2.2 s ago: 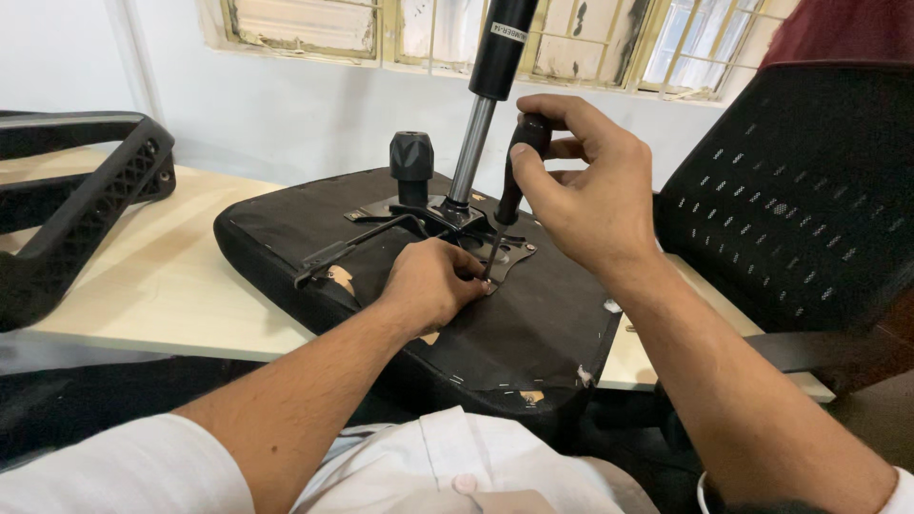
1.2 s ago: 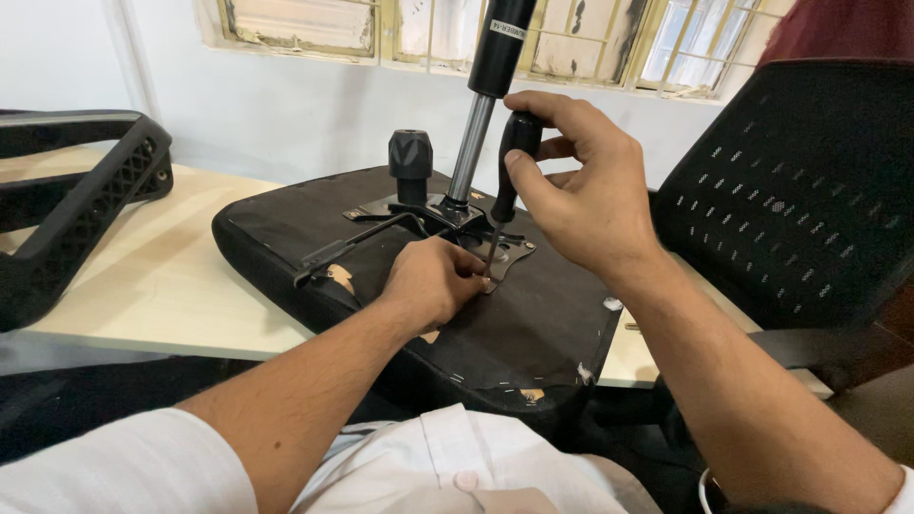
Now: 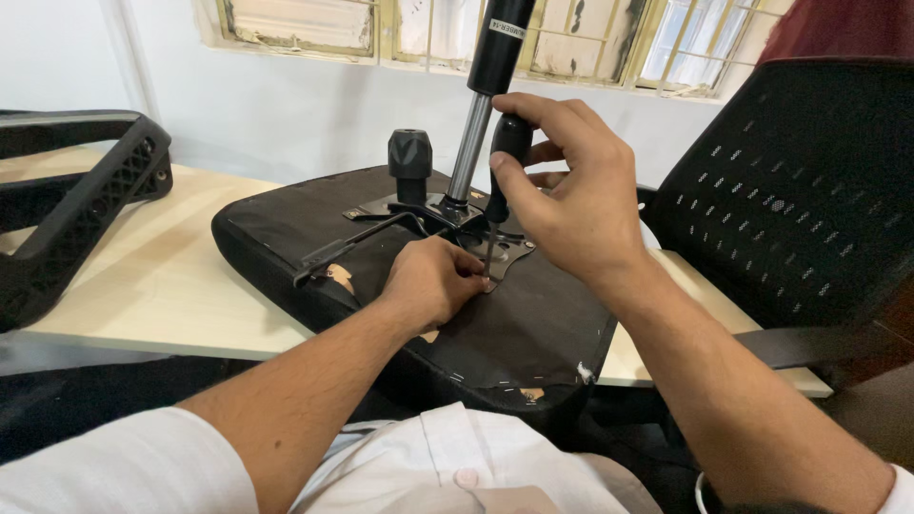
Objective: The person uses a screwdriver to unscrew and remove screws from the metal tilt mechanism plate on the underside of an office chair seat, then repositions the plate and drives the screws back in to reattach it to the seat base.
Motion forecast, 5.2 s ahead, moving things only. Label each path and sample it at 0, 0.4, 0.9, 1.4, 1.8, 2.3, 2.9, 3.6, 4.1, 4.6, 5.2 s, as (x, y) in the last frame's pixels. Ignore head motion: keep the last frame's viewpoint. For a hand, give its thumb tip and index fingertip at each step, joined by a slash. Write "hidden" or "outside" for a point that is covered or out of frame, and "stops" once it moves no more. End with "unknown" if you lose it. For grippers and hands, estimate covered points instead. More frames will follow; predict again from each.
black-handled screwdriver: (498, 197) (504, 199) (502, 196) (503, 196) (508, 195) (509, 192) (516, 209) (523, 202) (534, 183) (526, 190) (528, 192)
right hand: (498, 161)/(496, 100) (502, 156)/(504, 106) (501, 161)/(501, 98) (504, 169)/(501, 94) (499, 169)/(512, 88) (515, 167)/(515, 91) (502, 185)/(513, 114) (520, 187)/(535, 99) (537, 163)/(572, 75) (525, 174)/(556, 88) (521, 176)/(556, 96)

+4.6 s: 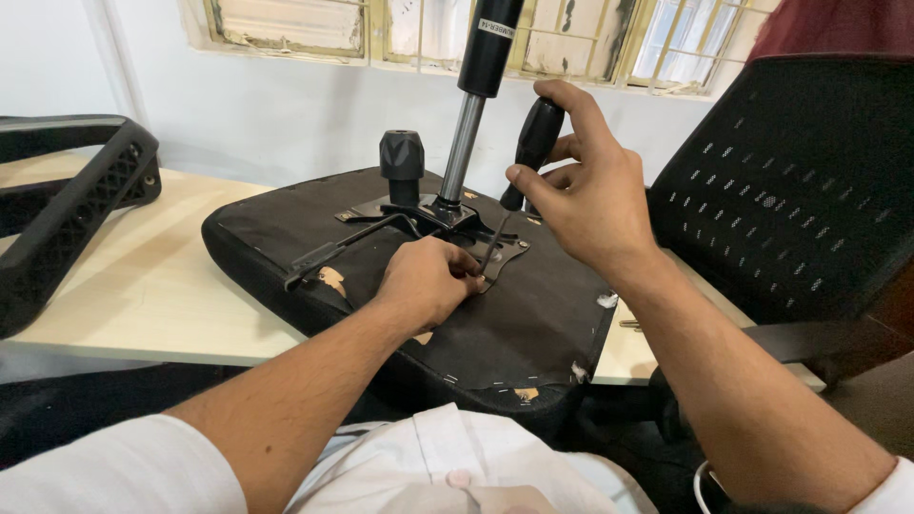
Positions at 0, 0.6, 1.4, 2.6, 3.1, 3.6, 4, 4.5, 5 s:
black-handled screwdriver: (517, 188) (519, 190) (512, 191) (510, 195) (500, 195) (506, 195) (510, 195) (506, 196) (503, 197)
right hand: (516, 172)/(544, 86) (511, 175)/(544, 94) (503, 177)/(531, 95) (500, 179)/(523, 100) (498, 188)/(507, 95) (507, 166)/(532, 83) (506, 155)/(520, 101) (502, 154)/(520, 107) (506, 152)/(515, 108)

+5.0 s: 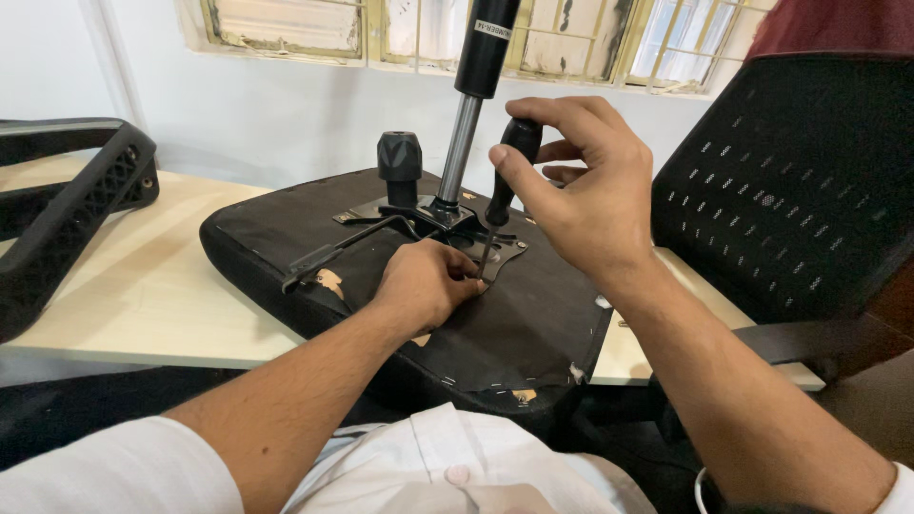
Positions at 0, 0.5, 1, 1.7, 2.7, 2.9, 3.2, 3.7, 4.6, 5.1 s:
right hand: (504, 154)/(514, 109) (499, 162)/(500, 109) (492, 167)/(503, 99) (505, 159)/(519, 95) (500, 161)/(513, 107) (508, 160)/(512, 103) (498, 156)/(507, 112) (496, 156)/(511, 110) (509, 158)/(508, 114) (515, 157)/(508, 108)

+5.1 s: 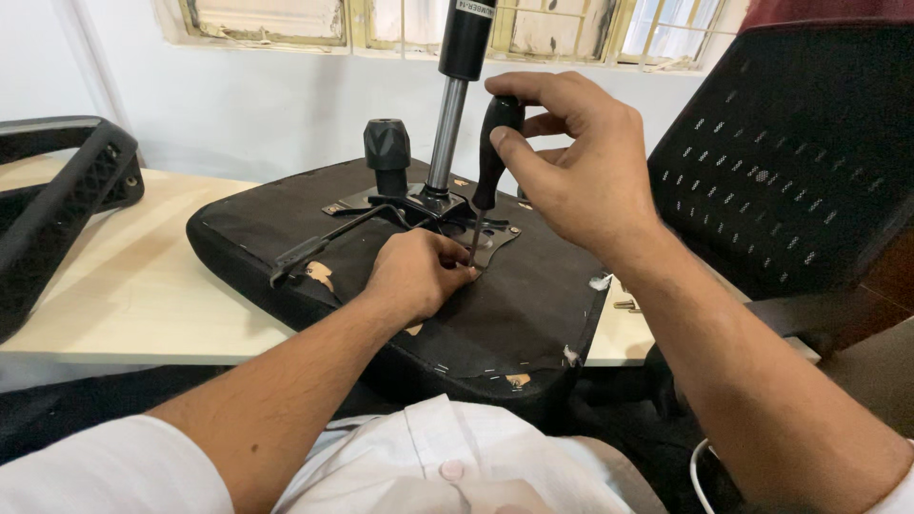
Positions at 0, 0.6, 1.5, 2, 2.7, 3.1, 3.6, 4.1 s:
right hand: (502, 134)/(492, 82) (494, 145)/(493, 88) (493, 137)/(479, 85) (499, 133)/(496, 76) (488, 146)/(468, 75) (495, 140)/(486, 83) (496, 144)/(486, 74) (488, 145)/(472, 64)

